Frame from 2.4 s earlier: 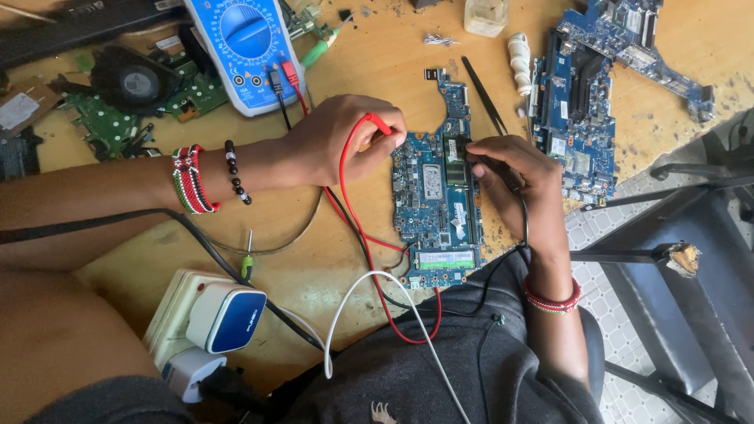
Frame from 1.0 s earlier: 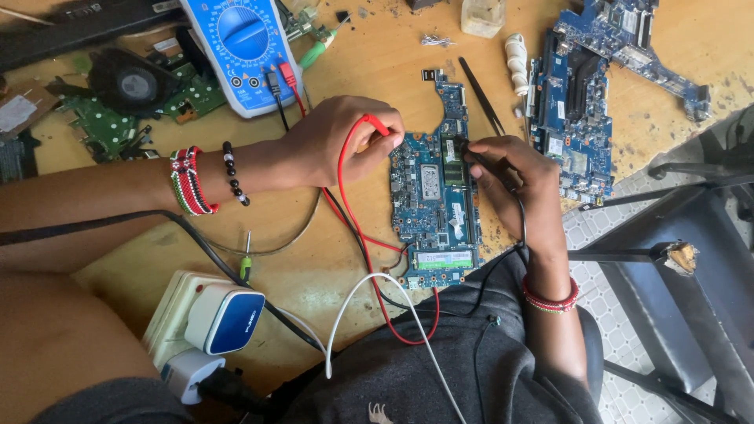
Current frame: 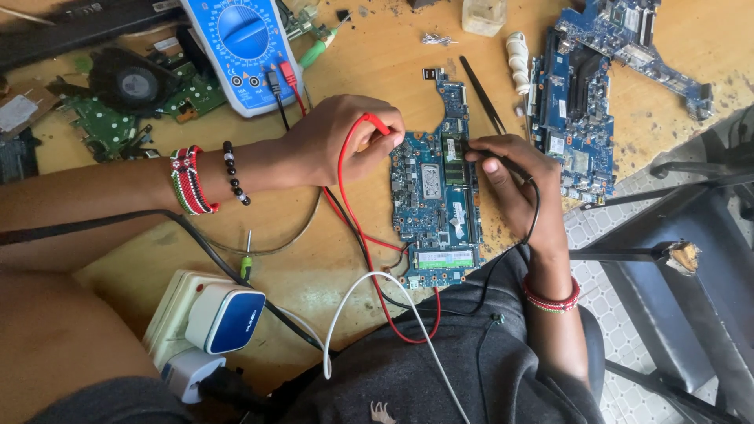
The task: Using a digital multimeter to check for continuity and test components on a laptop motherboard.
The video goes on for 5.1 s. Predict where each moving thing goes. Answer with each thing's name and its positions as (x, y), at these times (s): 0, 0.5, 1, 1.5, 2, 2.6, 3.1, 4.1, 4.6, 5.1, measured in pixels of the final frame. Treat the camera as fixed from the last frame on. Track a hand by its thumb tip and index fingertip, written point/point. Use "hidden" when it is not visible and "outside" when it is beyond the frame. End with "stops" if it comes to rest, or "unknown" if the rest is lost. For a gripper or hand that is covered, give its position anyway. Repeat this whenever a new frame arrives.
black multimeter probe: (498, 160) (498, 160) (495, 166) (495, 168) (494, 159) (494, 166) (494, 166) hidden hidden (517, 359)
right hand: (492, 153)/(469, 144) (496, 153)/(470, 145) (477, 162)/(474, 150) (474, 163)/(470, 154) (508, 157)/(468, 145) (472, 163)/(466, 153) (474, 159)/(466, 154) unknown

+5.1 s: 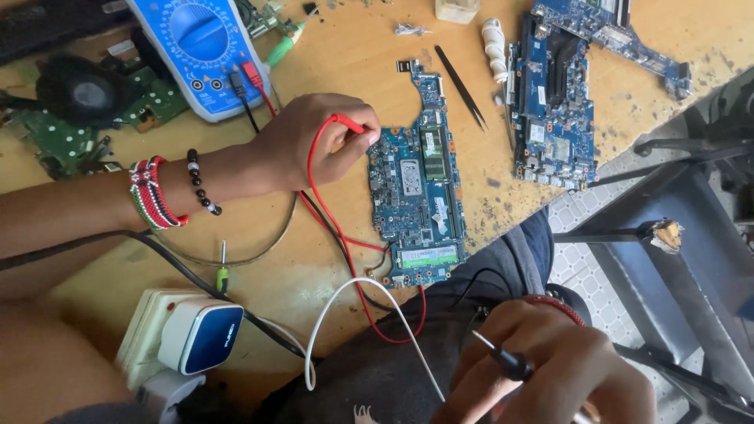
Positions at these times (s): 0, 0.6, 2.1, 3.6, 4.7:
black multimeter probe: (509, 362) (489, 170) (471, 165) (466, 166) (465, 165)
right hand: (560, 423)/(556, 407) (477, 157)/(437, 139) (440, 160)/(438, 153) (438, 161)/(427, 151) (437, 161)/(428, 151)

